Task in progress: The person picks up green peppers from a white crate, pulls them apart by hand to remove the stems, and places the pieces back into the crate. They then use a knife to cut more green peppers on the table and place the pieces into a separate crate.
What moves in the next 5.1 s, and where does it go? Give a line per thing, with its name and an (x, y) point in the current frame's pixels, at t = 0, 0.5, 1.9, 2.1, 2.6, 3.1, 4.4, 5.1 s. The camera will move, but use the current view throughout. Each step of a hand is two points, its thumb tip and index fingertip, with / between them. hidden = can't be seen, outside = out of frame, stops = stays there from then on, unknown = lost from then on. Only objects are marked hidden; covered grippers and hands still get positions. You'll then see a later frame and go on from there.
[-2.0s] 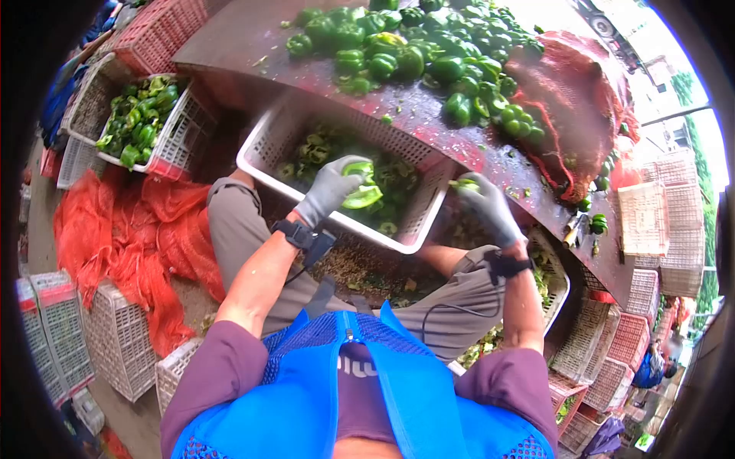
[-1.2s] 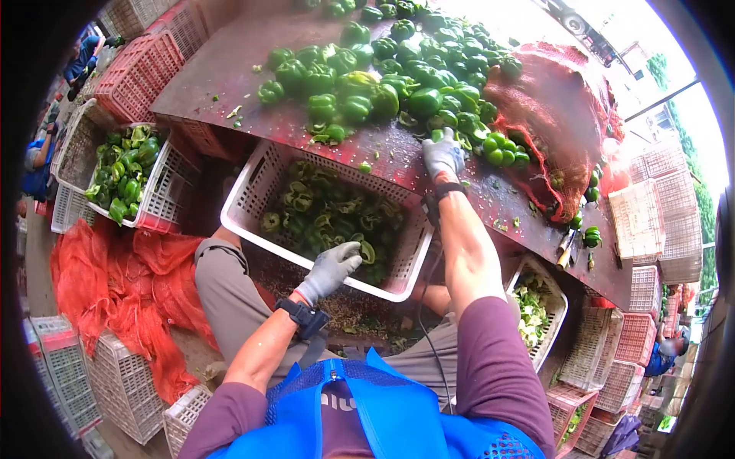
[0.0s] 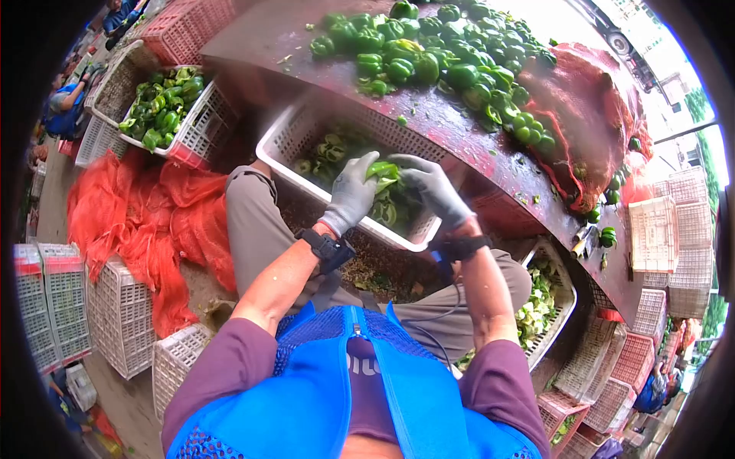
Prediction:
green pepper piece: (477, 98) (477, 98) (378, 169) hidden hidden hidden hidden hidden
green bell pepper: (498, 102) (498, 102) (498, 102) (492, 103) (425, 113) (368, 162) (367, 175) hidden
left hand: (375, 177)/(374, 152) (394, 198)/(390, 181) (383, 175)/(371, 156) (382, 182)/(378, 175) (374, 161)/(379, 161) (362, 158)/(362, 142) (378, 190)/(367, 168) (382, 193)/(381, 182)
right hand: (406, 173)/(394, 161) (512, 169)/(520, 154) (475, 138)/(484, 118) (482, 112)/(483, 92) (438, 129)/(431, 125) (389, 179)/(398, 147) (536, 231)/(538, 225) (480, 97)/(487, 91)

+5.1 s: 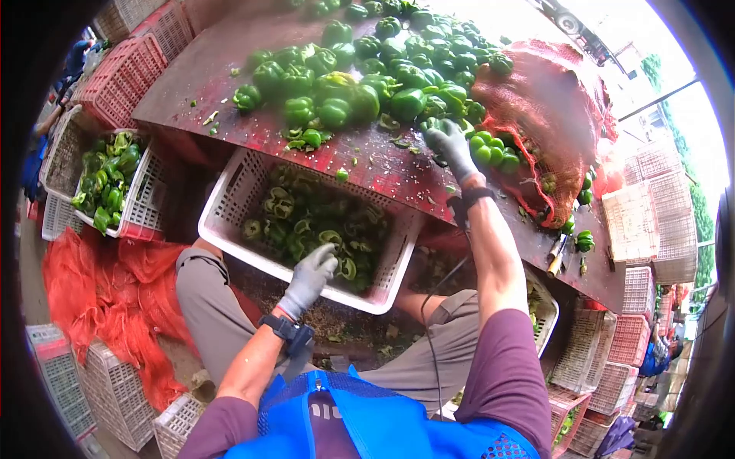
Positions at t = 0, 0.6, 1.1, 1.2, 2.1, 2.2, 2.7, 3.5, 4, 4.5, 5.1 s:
green bell pepper: (434, 129) (347, 286) (306, 295) (306, 294) (324, 285) (322, 288) (309, 275) (314, 252) hidden hidden hidden
large lobed green pepper: (487, 149) (487, 149) (487, 149) (487, 149) (487, 149) (487, 149) (487, 149) (487, 149) (474, 143) (335, 268) (310, 300)
left hand: (333, 261)/(332, 247) (358, 288)/(352, 264) (296, 289)/(309, 281) (295, 289)/(312, 282) (302, 256)/(286, 228) (324, 282)/(316, 254) (310, 271)/(300, 260) (325, 257)/(312, 227) (336, 272)/(332, 256) (320, 265)/(341, 261) (290, 283)/(312, 276)
right hand: (430, 129)/(436, 117) (356, 271)/(354, 261) (294, 283)/(304, 283) (296, 279)/(304, 281) (314, 268)/(302, 265) (312, 294)/(299, 279) (312, 287)/(321, 285) (493, 270)/(502, 251) (477, 158)/(485, 128) (344, 297)/(336, 250) (290, 289)/(295, 281)

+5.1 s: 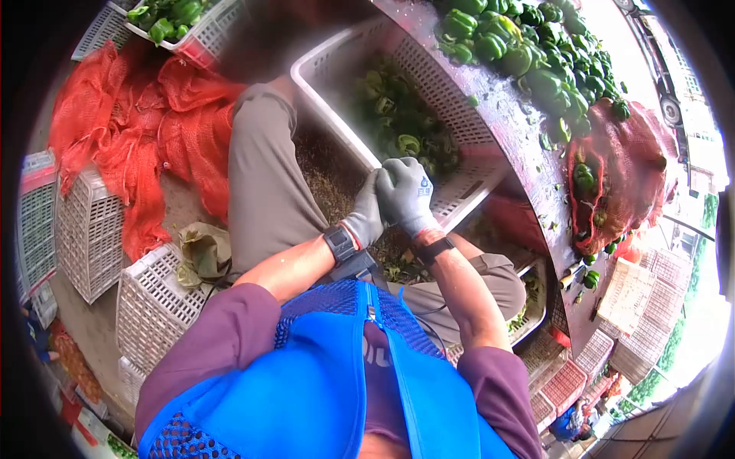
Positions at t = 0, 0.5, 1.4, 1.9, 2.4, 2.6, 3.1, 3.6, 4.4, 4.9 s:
large lobed green pepper: (382, 193) (385, 187) (454, 205) (423, 158) (428, 169) (424, 176) (427, 182) (448, 165) (441, 170) (423, 175)
left hand: (374, 166)/(397, 171) (372, 166)/(384, 168) (450, 238)/(453, 172) (424, 171)/(443, 157) (426, 199)/(432, 145) (429, 212)/(439, 154) (428, 212)/(442, 183) (454, 177)/(453, 154) (436, 189)/(442, 167) (422, 188)/(426, 178)
right hand: (381, 172)/(386, 168) (397, 155)/(392, 138) (470, 216)/(492, 186) (474, 139)/(466, 134) (428, 191)/(438, 155) (419, 198)/(433, 160) (430, 198)/(433, 179) (443, 181)/(451, 156) (446, 182)/(448, 171) (439, 185)/(447, 181)

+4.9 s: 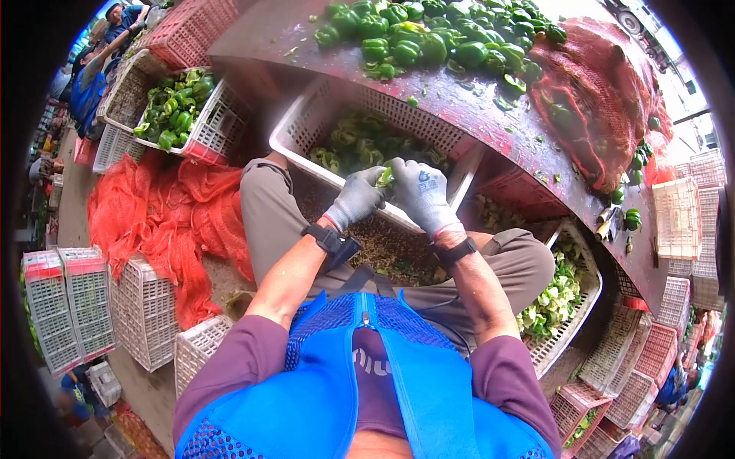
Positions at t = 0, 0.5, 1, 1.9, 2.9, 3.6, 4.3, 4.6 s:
large lobed green pepper: (385, 177) (390, 160) (384, 153) hidden hidden hidden hidden hidden
green pepper half: (513, 85) (513, 85) (513, 85) (513, 85) (428, 161) hidden hidden hidden
green bell pepper: hidden hidden hidden (533, 69) (533, 69) (509, 56) (383, 136) (382, 141)
left hand: (391, 189)/(392, 180) (391, 166)/(396, 160) (392, 155)/(394, 148) (425, 149)/(426, 144) (390, 168)/(386, 156) (397, 173)/(396, 165) (393, 146)/(387, 129) (383, 153)/(374, 131)
right hand: (396, 177)/(401, 170) (398, 169)/(401, 147) (428, 176)/(432, 166) (523, 139)/(531, 132) (459, 114)/(455, 100) (506, 59)/(517, 47) (395, 115)/(400, 107) (399, 119)/(391, 125)

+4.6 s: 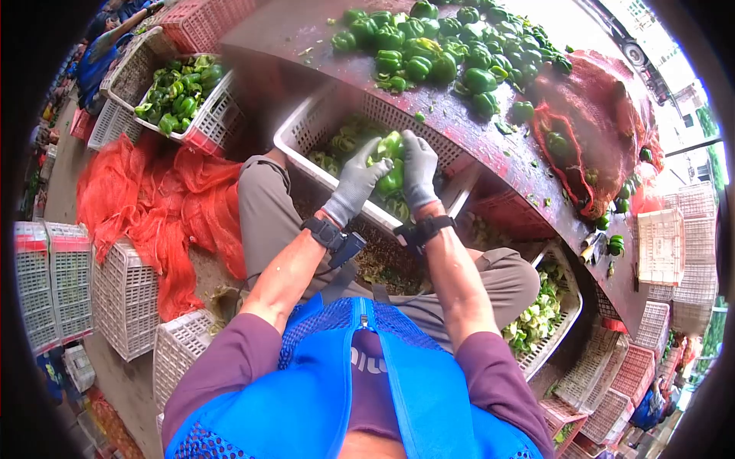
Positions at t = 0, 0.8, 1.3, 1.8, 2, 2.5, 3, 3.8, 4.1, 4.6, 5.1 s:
green bell pepper: (389, 153) (382, 157) (386, 157) (387, 148) (397, 135) (399, 137) (542, 232) hidden hidden hidden hidden
green bell pepper: (485, 106) (485, 106) (485, 106) (485, 106) (485, 106) (485, 106) (485, 106) (458, 124) (384, 190) (362, 210) (377, 208)
left hand: (391, 164)/(384, 142) (385, 164)/(392, 156) (383, 162)/(389, 163) (373, 148)/(363, 135) (382, 137)/(359, 117) (381, 143)/(386, 137) (383, 175)/(371, 153) (399, 163)/(398, 159) (370, 177)/(382, 182) (359, 197)/(361, 205) (352, 197)/(359, 197)
right hand: (410, 133)/(400, 138) (385, 139)/(383, 139) (399, 180)/(390, 169) (406, 143)/(400, 141) (403, 136)/(409, 127) (402, 139)/(394, 136) (540, 232)/(547, 221) (469, 117)/(462, 110) (392, 174)/(380, 168) (358, 181)/(366, 189) (386, 170)/(380, 180)

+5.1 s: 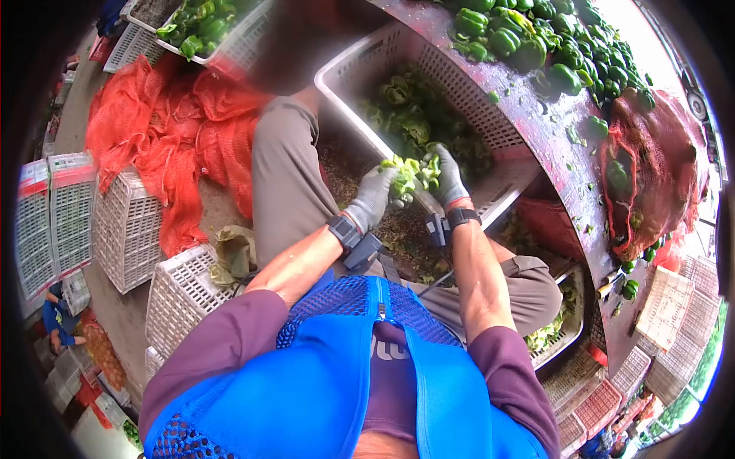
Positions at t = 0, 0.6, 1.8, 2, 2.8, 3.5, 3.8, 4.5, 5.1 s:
green bell pepper: (413, 173) (454, 155) (463, 183) (540, 243) hidden hidden hidden hidden hidden
smooth green bell pepper: (563, 79) (563, 79) (563, 79) (563, 79) (570, 77) (419, 202) (420, 197) (409, 178) (431, 167)
left hand: (396, 167)/(403, 168) (449, 178)/(442, 144) (456, 170)/(465, 179) (536, 247)/(543, 222) (447, 163)/(444, 159) (407, 172)/(423, 186) (409, 168)/(423, 180) (399, 158)/(413, 157) (431, 178)/(436, 157)
right hand: (439, 142)/(430, 152) (481, 137)/(456, 141) (493, 176)/(482, 178) (473, 177)/(481, 173) (571, 71)/(577, 69) (420, 173)/(424, 174) (420, 164)/(425, 173) (480, 140)/(477, 143) (429, 185)/(434, 182)

